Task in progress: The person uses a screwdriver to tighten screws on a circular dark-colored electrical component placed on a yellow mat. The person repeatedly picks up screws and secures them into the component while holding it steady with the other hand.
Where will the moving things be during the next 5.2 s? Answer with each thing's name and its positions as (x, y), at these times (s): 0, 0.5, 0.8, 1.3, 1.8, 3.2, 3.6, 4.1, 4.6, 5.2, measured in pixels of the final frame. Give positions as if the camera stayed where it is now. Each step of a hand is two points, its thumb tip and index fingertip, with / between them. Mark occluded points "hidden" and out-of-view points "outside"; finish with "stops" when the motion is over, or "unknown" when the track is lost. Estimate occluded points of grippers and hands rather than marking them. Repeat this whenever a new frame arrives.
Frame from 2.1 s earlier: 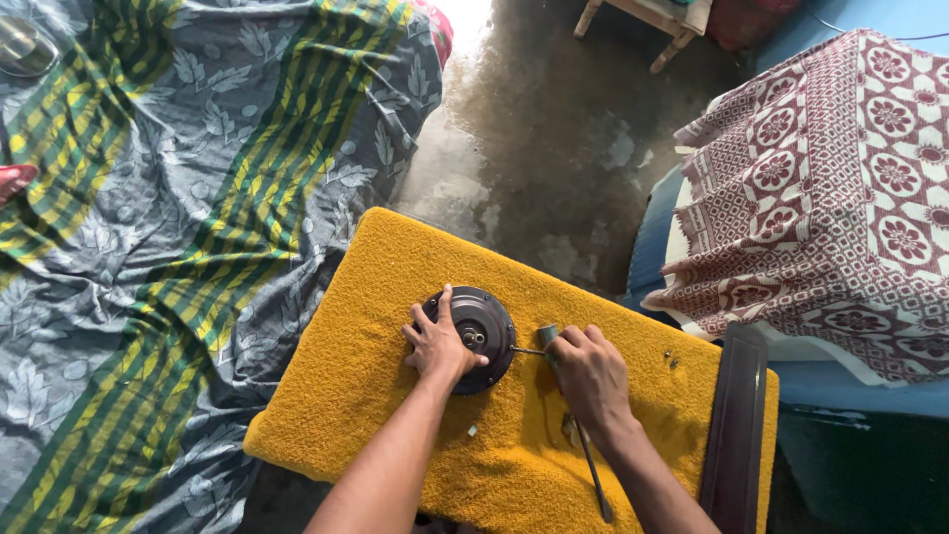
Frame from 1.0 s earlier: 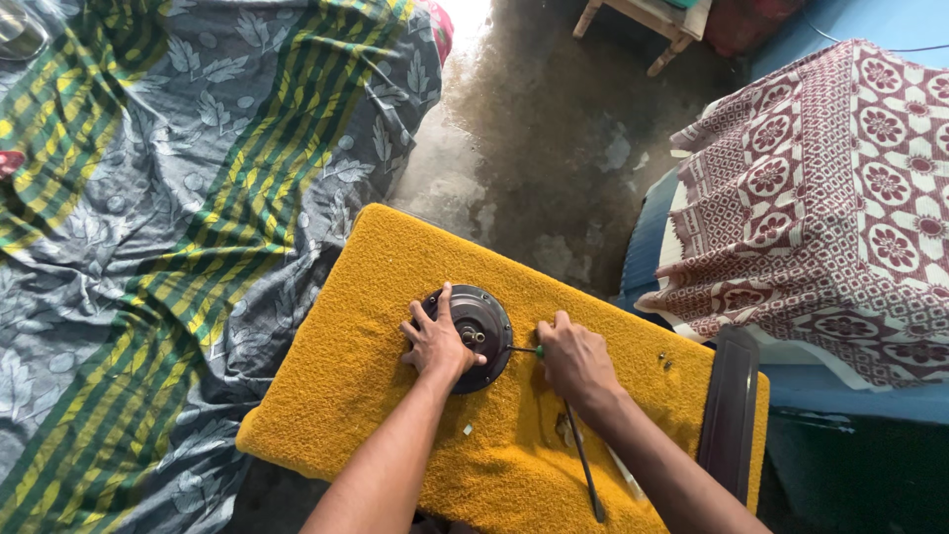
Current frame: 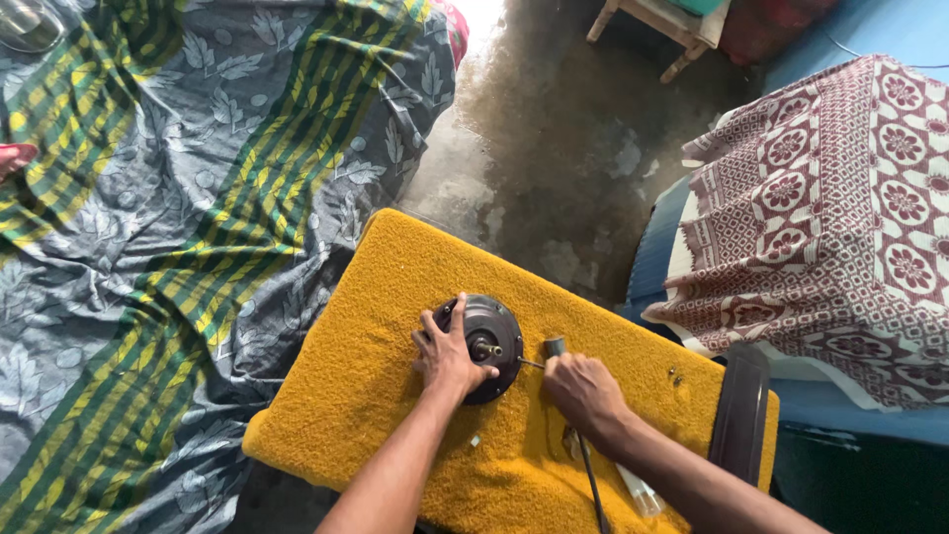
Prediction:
green-handled screwdriver: (544, 366) (546, 374) (544, 366) (545, 363) (555, 402) stops
small metal screw: (676, 380) (676, 380) (676, 380) (676, 380) (676, 380) (672, 388) (556, 375) (521, 358) stops
left hand: (498, 375)/(461, 293) (495, 372)/(466, 289) (495, 372)/(465, 290) (495, 371)/(465, 289) (498, 363)/(435, 299) (471, 376)/(411, 316) (492, 374)/(451, 295) stops
right hand: (559, 377)/(566, 374) (545, 374)/(561, 378) (562, 381)/(540, 361) (556, 369)/(539, 361) (554, 418)/(560, 402) (669, 385)/(670, 388) (557, 376)/(556, 368) (523, 362)/(524, 354) (510, 357)/(521, 358) (518, 351)/(528, 362)

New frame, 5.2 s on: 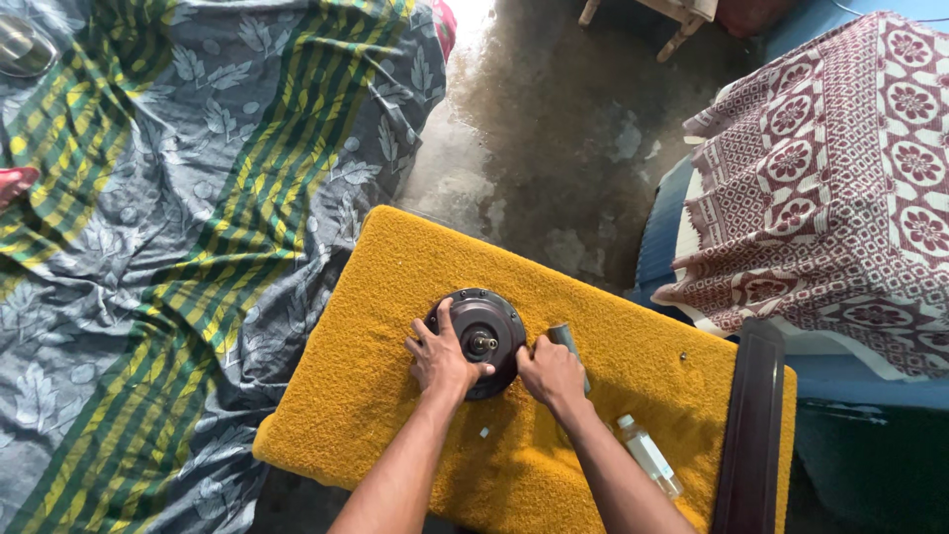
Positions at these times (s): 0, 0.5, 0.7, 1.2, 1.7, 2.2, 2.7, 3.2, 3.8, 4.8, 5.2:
green-handled screwdriver: (569, 399) (569, 399) (569, 399) (569, 399) (569, 399) (569, 399) (583, 422) (597, 415) (581, 374) (552, 358) (552, 358)
right hand: (523, 346)/(534, 357) (519, 349)/(533, 365) (519, 352)/(534, 361) (524, 346)/(535, 360) (620, 402)/(620, 396) (563, 424)/(564, 406) (602, 425)/(602, 416) (595, 419)/(596, 404) (574, 386)/(576, 371) (548, 366)/(554, 351) (548, 367)/(554, 351)

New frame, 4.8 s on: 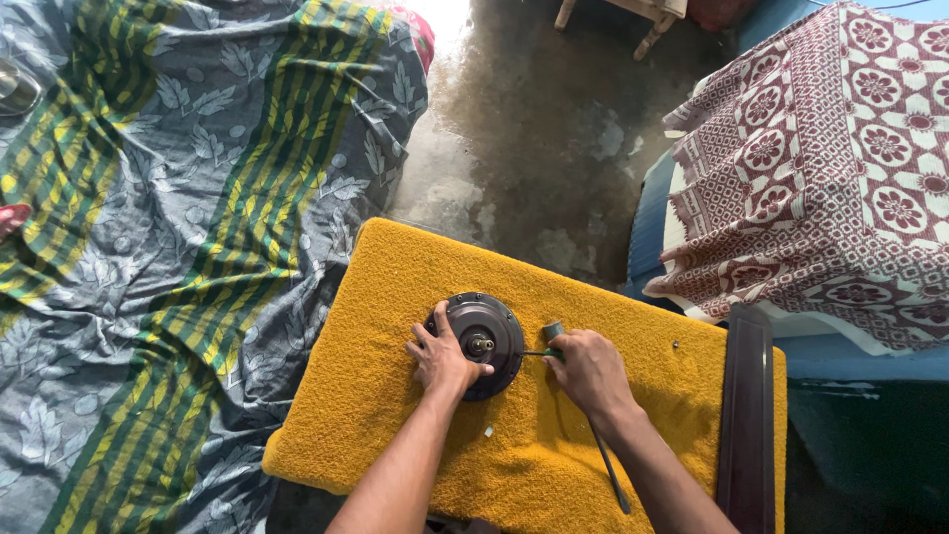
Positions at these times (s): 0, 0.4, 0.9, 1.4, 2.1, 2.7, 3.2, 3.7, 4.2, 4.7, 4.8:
right hand: (546, 361)/(552, 346) (547, 362)/(551, 347) (547, 362)/(551, 347) (541, 356)/(557, 353) (549, 356)/(559, 343) (543, 359)/(574, 354) (540, 359)/(565, 353) (545, 365)/(560, 344) (544, 351)/(559, 346) (551, 355)/(555, 346) (547, 358)/(553, 358)

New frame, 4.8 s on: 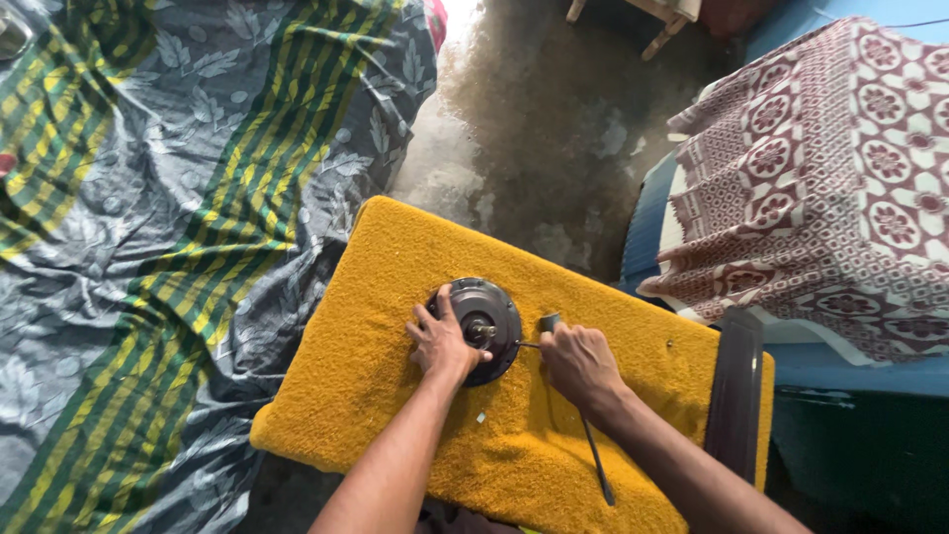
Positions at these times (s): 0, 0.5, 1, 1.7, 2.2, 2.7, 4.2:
green-handled screwdriver: (543, 346) (538, 341) (541, 345) (584, 350) (574, 354) stops
small metal screw: (669, 343) (669, 343) (669, 343) (669, 343) (672, 339) (549, 330) (521, 336)
left hand: (489, 356)/(444, 282) (491, 355)/(441, 277) (491, 359)/(447, 275) (488, 356)/(427, 282) (494, 356)/(426, 290) (501, 352)/(441, 288) (495, 353)/(433, 286)
right hand: (549, 349)/(555, 350) (544, 346)/(549, 347) (541, 343)/(551, 343) (599, 365)/(606, 349) (665, 341)/(670, 335) (545, 340)/(543, 327) (517, 340)/(526, 340)

